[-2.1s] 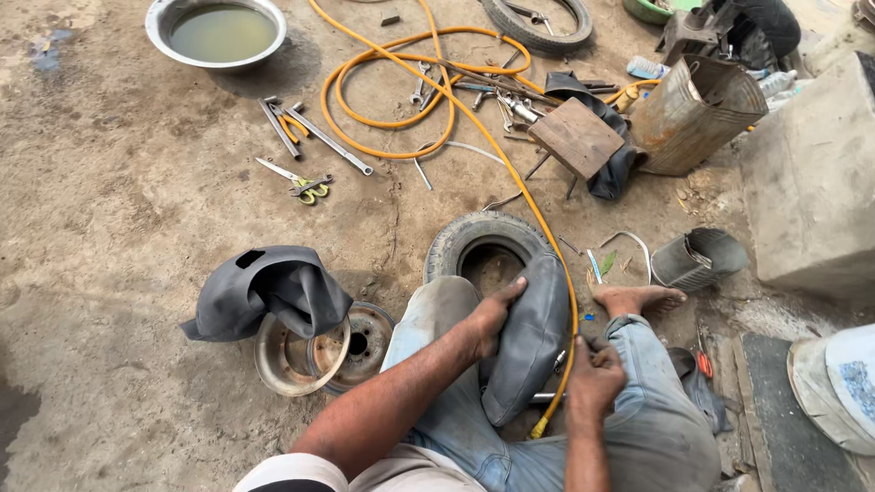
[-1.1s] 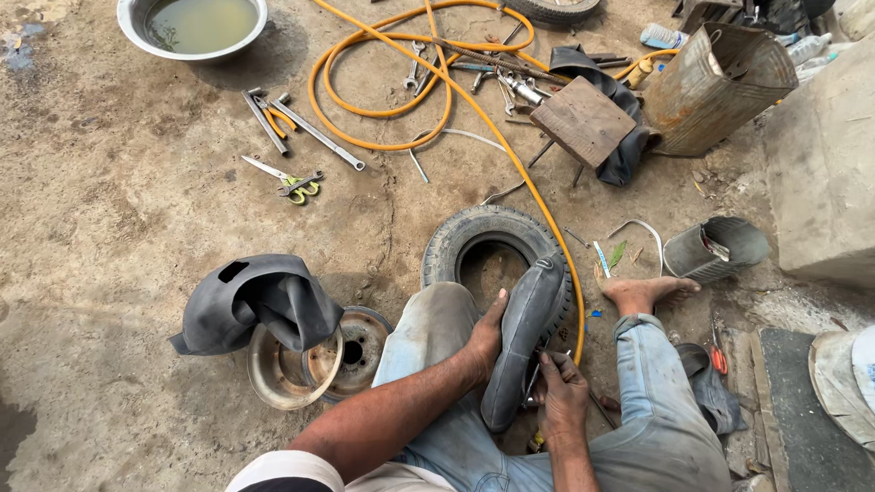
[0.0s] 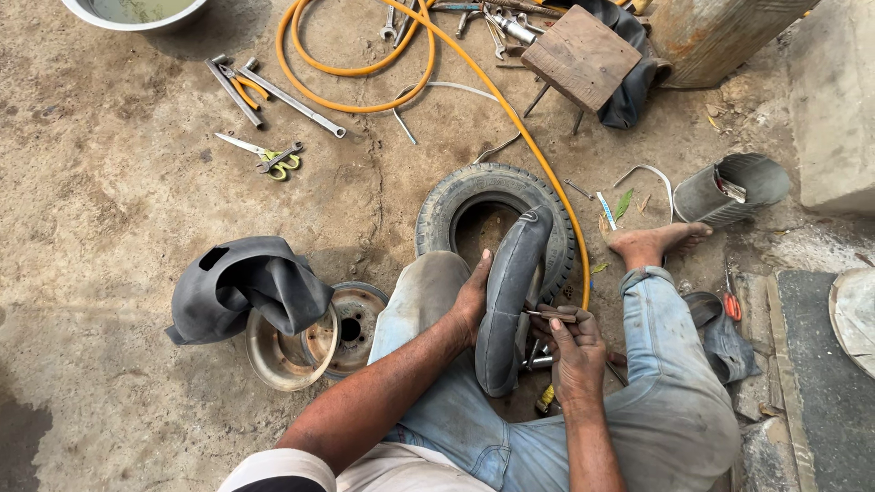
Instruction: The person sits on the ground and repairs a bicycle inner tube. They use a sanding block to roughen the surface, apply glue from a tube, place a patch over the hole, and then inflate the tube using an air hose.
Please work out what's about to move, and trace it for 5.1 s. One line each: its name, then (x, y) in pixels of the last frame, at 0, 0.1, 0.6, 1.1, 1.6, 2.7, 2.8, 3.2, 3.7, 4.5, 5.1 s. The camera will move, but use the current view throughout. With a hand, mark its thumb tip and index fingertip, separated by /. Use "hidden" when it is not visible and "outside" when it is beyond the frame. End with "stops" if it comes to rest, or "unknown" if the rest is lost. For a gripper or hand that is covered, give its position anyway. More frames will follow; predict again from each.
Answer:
small metal valve tool: (550, 314) (550, 315) (556, 317) (557, 319) (537, 326) (554, 324) (548, 325) (546, 328) stops
left hand: (484, 252)/(521, 271) (486, 252)/(522, 272) (490, 252)/(528, 275) (491, 256)/(524, 276) (493, 257)/(525, 282) (495, 254)/(528, 286) stops
right hand: (557, 321)/(564, 311) (555, 321)/(561, 312) (563, 321)/(566, 313) (560, 322)/(567, 315) (543, 326)/(538, 334) (557, 327)/(558, 321) (551, 328)/(552, 330) (541, 325)/(548, 342) stops

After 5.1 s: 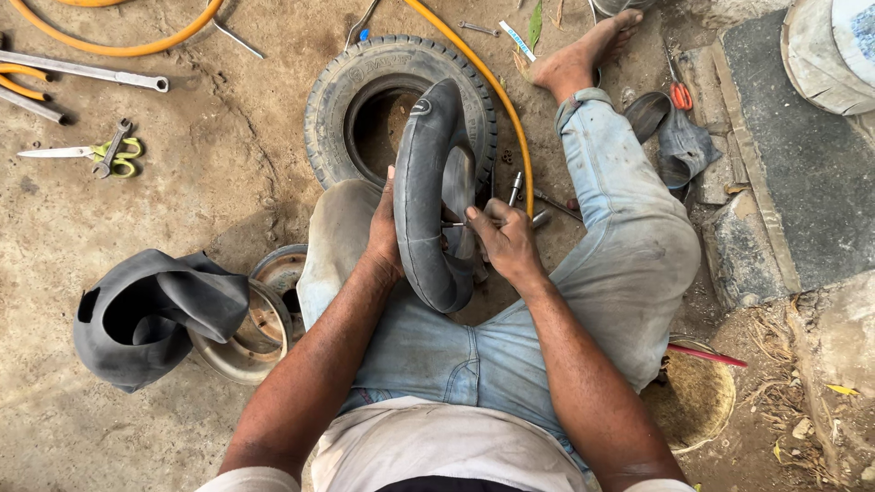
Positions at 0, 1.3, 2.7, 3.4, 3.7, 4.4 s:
grey rubber inner tube with round logo: (428, 195) (425, 188) (435, 218) (443, 222) (440, 220) (439, 208)
orange air hose: (481, 68) (494, 101) (353, 34) (392, 27) (391, 14) outside
left hand: (387, 171)/(439, 189) (377, 175)/(425, 193) (384, 178)/(439, 179) (394, 180)/(446, 182) (391, 186)/(443, 189) (396, 197)/(446, 202)
right hand: (468, 213)/(480, 230) (507, 215)/(532, 218) (649, 253)/(625, 190) (739, 205)/(716, 189) (730, 198)/(685, 194) (456, 224)/(452, 210)

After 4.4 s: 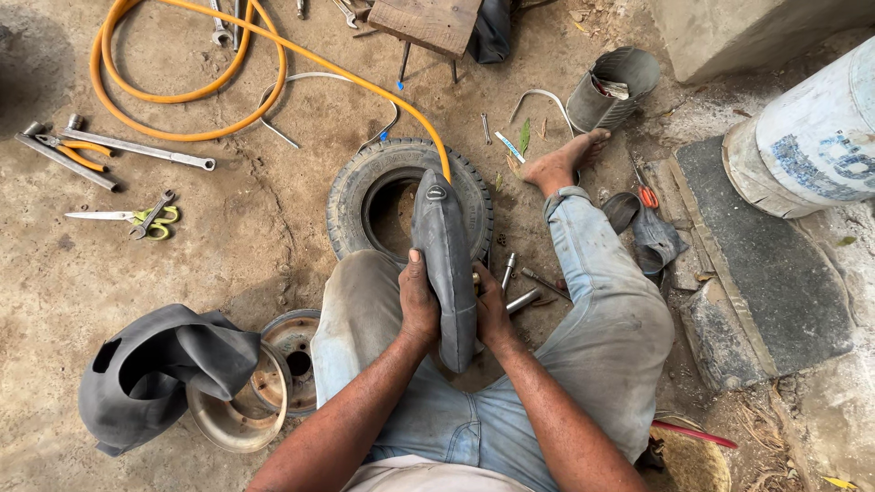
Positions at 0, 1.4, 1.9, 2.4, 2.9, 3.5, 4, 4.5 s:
grey rubber inner tube with round logo: (446, 267) (459, 247) (459, 248) (453, 251) (458, 251) (458, 255) (455, 252) (449, 245)
left hand: (412, 252)/(451, 262) (433, 272)/(467, 261) (438, 267)/(466, 259) (452, 206)/(423, 210) (448, 223)/(448, 208) (448, 219)/(447, 201) (409, 211)/(407, 207) (471, 280)/(407, 228)
right hand: (459, 282)/(455, 271) (471, 298)/(466, 295) (472, 295)/(463, 291) (467, 296)/(461, 294) (469, 294)/(462, 292) (466, 294)/(461, 293) (467, 295)/(460, 291) (478, 288)/(467, 286)

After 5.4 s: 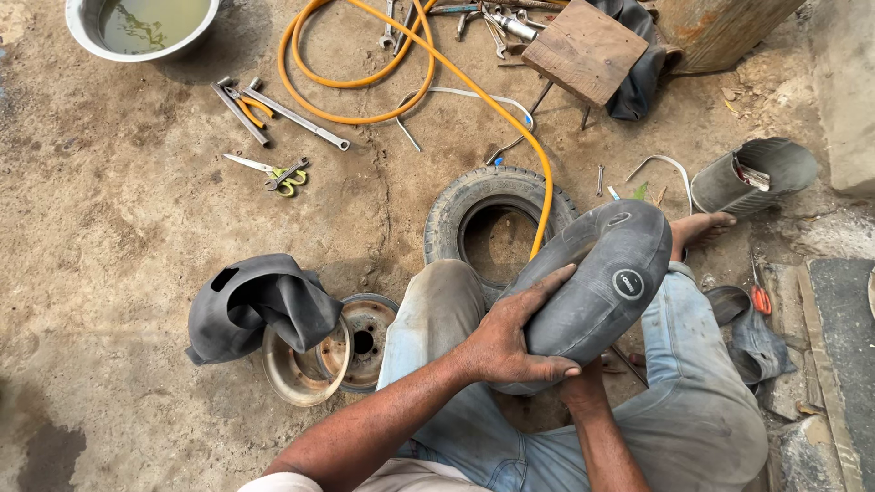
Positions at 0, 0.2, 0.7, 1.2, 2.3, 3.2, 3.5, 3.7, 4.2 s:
grey rubber inner tube with round logo: (585, 291) (584, 294) (591, 296) (596, 299) (572, 299) (570, 221) (632, 211) (644, 241) (669, 272)
orange air hose: (479, 93) (484, 96) (471, 97) (489, 105) (553, 110) (625, 167) stops
left hand: (574, 378)/(565, 264) (573, 386)/(566, 272) (577, 392)/(570, 276) (575, 404)/(566, 284) (560, 404)/(544, 276) (542, 219)/(545, 206) (601, 176)/(629, 174) (658, 162)/(706, 180) (732, 208)/(718, 237)
right hand: (551, 337)/(564, 308) (563, 332)/(562, 302) (587, 325)/(563, 297) (588, 320)/(562, 296) (542, 342)/(537, 325) (712, 448)/(708, 450) outside outside (562, 411)/(567, 412)

